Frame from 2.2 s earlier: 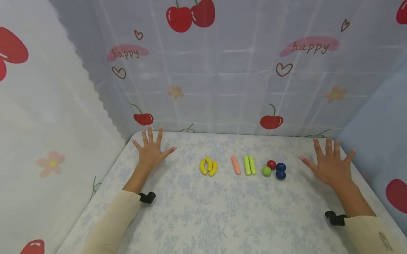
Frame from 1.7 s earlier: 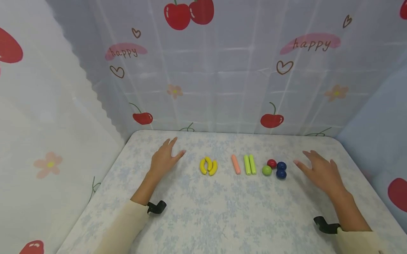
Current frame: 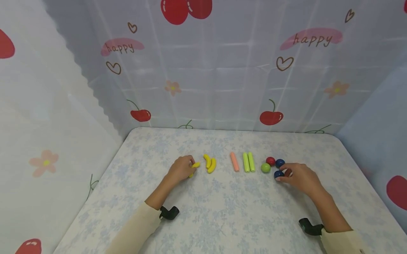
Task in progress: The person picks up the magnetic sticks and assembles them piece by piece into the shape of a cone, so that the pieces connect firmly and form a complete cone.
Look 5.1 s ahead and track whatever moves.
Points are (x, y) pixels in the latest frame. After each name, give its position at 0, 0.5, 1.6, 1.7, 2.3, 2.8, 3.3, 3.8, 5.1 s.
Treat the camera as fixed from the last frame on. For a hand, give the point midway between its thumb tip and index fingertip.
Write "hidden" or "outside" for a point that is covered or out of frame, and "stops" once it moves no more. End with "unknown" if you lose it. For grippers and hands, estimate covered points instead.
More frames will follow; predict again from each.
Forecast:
yellow curved magnetic stick: (193, 168) (194, 173) (214, 194) (215, 196) (222, 204) (223, 206) (223, 211) (224, 212) (214, 207)
dark blue magnetic ball: (279, 175) (278, 176) (253, 180) (250, 181) (238, 189) (234, 193) (232, 195) (231, 196) (222, 191)
left hand: (197, 167) (199, 170) (220, 192) (221, 193) (228, 200) (231, 203) (232, 204) (232, 204) (221, 201)
right hand: (281, 177) (280, 178) (254, 181) (252, 183) (239, 191) (235, 194) (234, 196) (233, 194) (218, 163)

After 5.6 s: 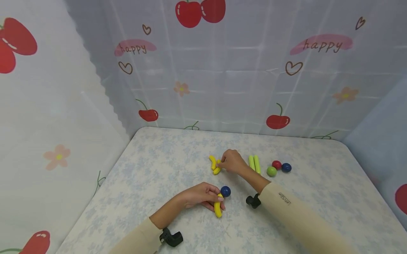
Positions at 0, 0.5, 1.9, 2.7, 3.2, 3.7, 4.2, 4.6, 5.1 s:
yellow curved magnetic stick: (218, 206) (218, 205) (218, 202) (223, 212) stops
yellow curved magnetic stick: (218, 168) (223, 168) (239, 187) (232, 188) stops
dark blue magnetic ball: (226, 191) (225, 190) (223, 186) (220, 194) (217, 197) stops
left hand: (225, 201) (225, 200) (225, 195) stops
right hand: (221, 166) (224, 168) (237, 187) (232, 189) (232, 184) (262, 168) (278, 161) (284, 164) (284, 170)

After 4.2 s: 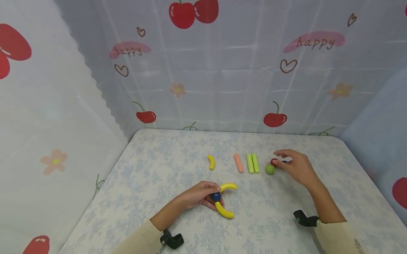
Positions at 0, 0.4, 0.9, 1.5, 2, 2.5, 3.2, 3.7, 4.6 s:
dark blue magnetic ball: (285, 163) (285, 163) (285, 166) (286, 165) (278, 163) (264, 166) (245, 179) (240, 184) (239, 184)
right hand: (276, 158) (281, 161) (282, 167) (286, 165) (277, 163) (264, 167) (245, 180) (240, 186) (239, 185)

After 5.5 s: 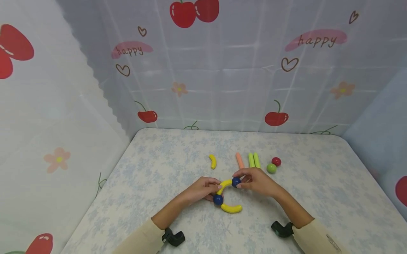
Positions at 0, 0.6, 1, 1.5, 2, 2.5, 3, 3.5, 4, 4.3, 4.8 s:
yellow curved magnetic stick: (231, 210) (234, 209) (233, 207) (233, 207) (233, 207) (233, 207) (233, 207) (233, 207) (232, 206) (237, 203) (237, 203)
yellow curved magnetic stick: (225, 184) (219, 189) (216, 190) stops
yellow curved magnetic stick: (214, 161) (214, 161) (214, 161) (214, 161) (213, 161) (214, 161) (218, 161) (226, 163) (233, 171) (236, 176) (237, 180)
dark blue magnetic ball: (218, 200) (219, 205) (218, 205) (218, 205) (218, 205) (218, 205) (218, 205) (218, 205) (217, 205) (226, 210) (226, 210)
dark blue magnetic ball: (236, 182) (230, 181) (226, 182) (225, 182) (225, 182) (225, 182) (225, 182) (225, 182) (222, 181) stops
right hand: (237, 182) (230, 182) (227, 178) (222, 161) (214, 160) (216, 161) (219, 161) (227, 164) (234, 171) (236, 177) (236, 181)

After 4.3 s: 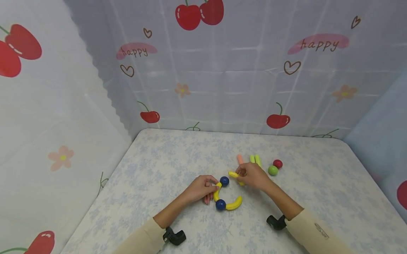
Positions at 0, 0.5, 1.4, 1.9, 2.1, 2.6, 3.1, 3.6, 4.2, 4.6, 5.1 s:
yellow curved magnetic stick: (235, 205) (235, 205) (235, 205) (235, 205) (247, 201) (247, 199) (249, 196) stops
yellow curved magnetic stick: (216, 192) (216, 192) (222, 199) (222, 199) (222, 199) (224, 201) (231, 211) stops
yellow curved magnetic stick: (238, 177) (238, 181) (233, 179) (234, 179) (234, 179) (233, 180) (227, 188) stops
dark blue magnetic ball: (221, 205) (221, 205) (221, 205) (221, 205) (221, 205) (241, 208) (247, 208) stops
dark blue magnetic ball: (225, 181) (225, 181) (225, 181) (225, 181) (225, 181) (223, 187) (220, 198) stops
left hand: (221, 186) (222, 186) (220, 191) (224, 175) (231, 175) (237, 178) (232, 186) (229, 186) stops
right hand: (238, 178) (238, 182) (236, 177) (248, 192) (247, 198) (247, 197) (247, 193) (249, 188) (271, 167) (271, 169) (269, 175)

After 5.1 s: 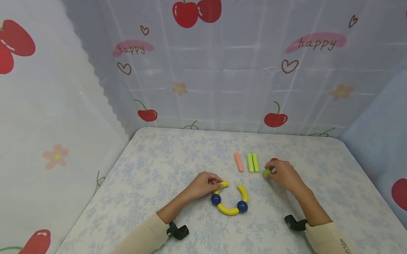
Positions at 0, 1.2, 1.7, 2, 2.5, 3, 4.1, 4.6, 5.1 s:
light green magnetic ball: (267, 173) (251, 173) (238, 176) (235, 179) (232, 182) stops
right hand: (266, 174) (251, 174) (239, 177) (235, 180) (233, 182) (244, 192) (254, 167) (258, 160) (258, 161)

